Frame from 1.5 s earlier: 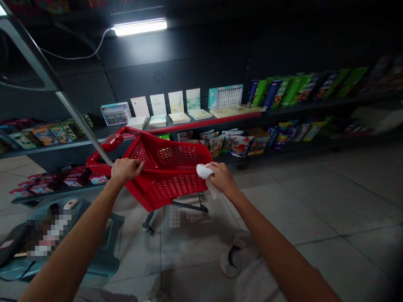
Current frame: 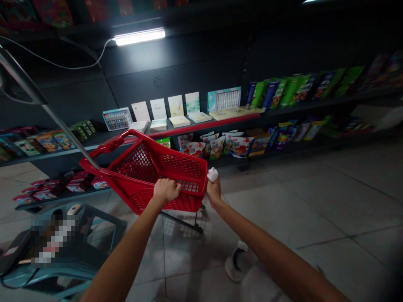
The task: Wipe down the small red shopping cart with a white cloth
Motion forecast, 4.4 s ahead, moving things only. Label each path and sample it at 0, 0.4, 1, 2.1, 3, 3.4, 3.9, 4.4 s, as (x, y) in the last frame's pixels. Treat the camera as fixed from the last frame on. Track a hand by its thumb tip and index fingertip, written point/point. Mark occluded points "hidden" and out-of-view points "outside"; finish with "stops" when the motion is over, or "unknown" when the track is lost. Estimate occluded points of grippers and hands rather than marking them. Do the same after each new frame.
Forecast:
small red shopping cart: (154, 173) (152, 173) (151, 175) (152, 175) (161, 182) (166, 186) (168, 189) (165, 192)
white cloth: (212, 175) (209, 192) (204, 205) (208, 200) (208, 171) (204, 172) (197, 177) (198, 179)
left hand: (179, 183)/(173, 190) (178, 185)/(172, 191) (177, 185)/(170, 191) (181, 185)/(175, 191) (176, 200)/(169, 208) (171, 205)/(165, 213) (152, 191)/(153, 179) (136, 182)/(120, 171)
right hand: (207, 177)/(210, 172) (206, 189)/(209, 181) (202, 204)/(204, 203) (203, 201)/(206, 195) (208, 170)/(208, 167) (206, 174)/(203, 165) (200, 179)/(197, 172) (199, 175)/(197, 168)

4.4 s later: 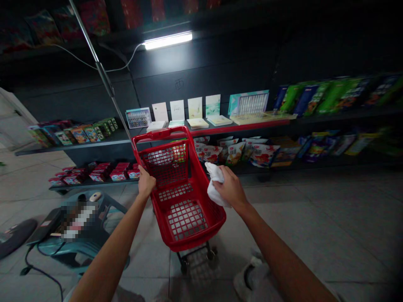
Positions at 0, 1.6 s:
small red shopping cart: (179, 191) (186, 198)
left hand: (152, 178)/(139, 165) (157, 169)/(149, 160)
right hand: (216, 179)/(214, 172) (211, 180)/(205, 169)

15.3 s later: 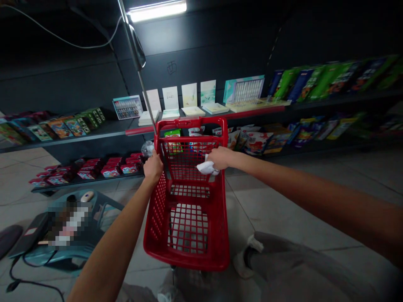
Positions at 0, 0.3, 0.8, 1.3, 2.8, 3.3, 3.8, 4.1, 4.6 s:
small red shopping cart: (189, 197) (187, 194) (181, 183) (179, 182) (213, 163) (213, 163) (211, 161) stops
white cloth: (207, 167) (202, 196) (191, 193) (199, 160) (186, 175) (224, 152) (201, 179) (186, 195) (237, 171)
left hand: (159, 156)/(155, 152) (159, 152)/(158, 148) (188, 199)/(186, 192) (189, 222)/(186, 234) unknown
right hand: (216, 169)/(213, 167) (209, 195)/(208, 195) (186, 192)/(193, 191) (206, 166)/(200, 166) (191, 188)/(185, 187) (228, 167)/(222, 164) unknown

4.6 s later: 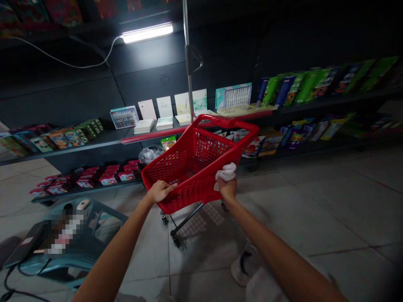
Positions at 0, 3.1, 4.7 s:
small red shopping cart: (196, 164) (192, 165) (186, 164)
white cloth: (225, 175) hidden (193, 185)
left hand: (176, 185)/(164, 194) (167, 184)/(159, 194) (183, 174)/(177, 180)

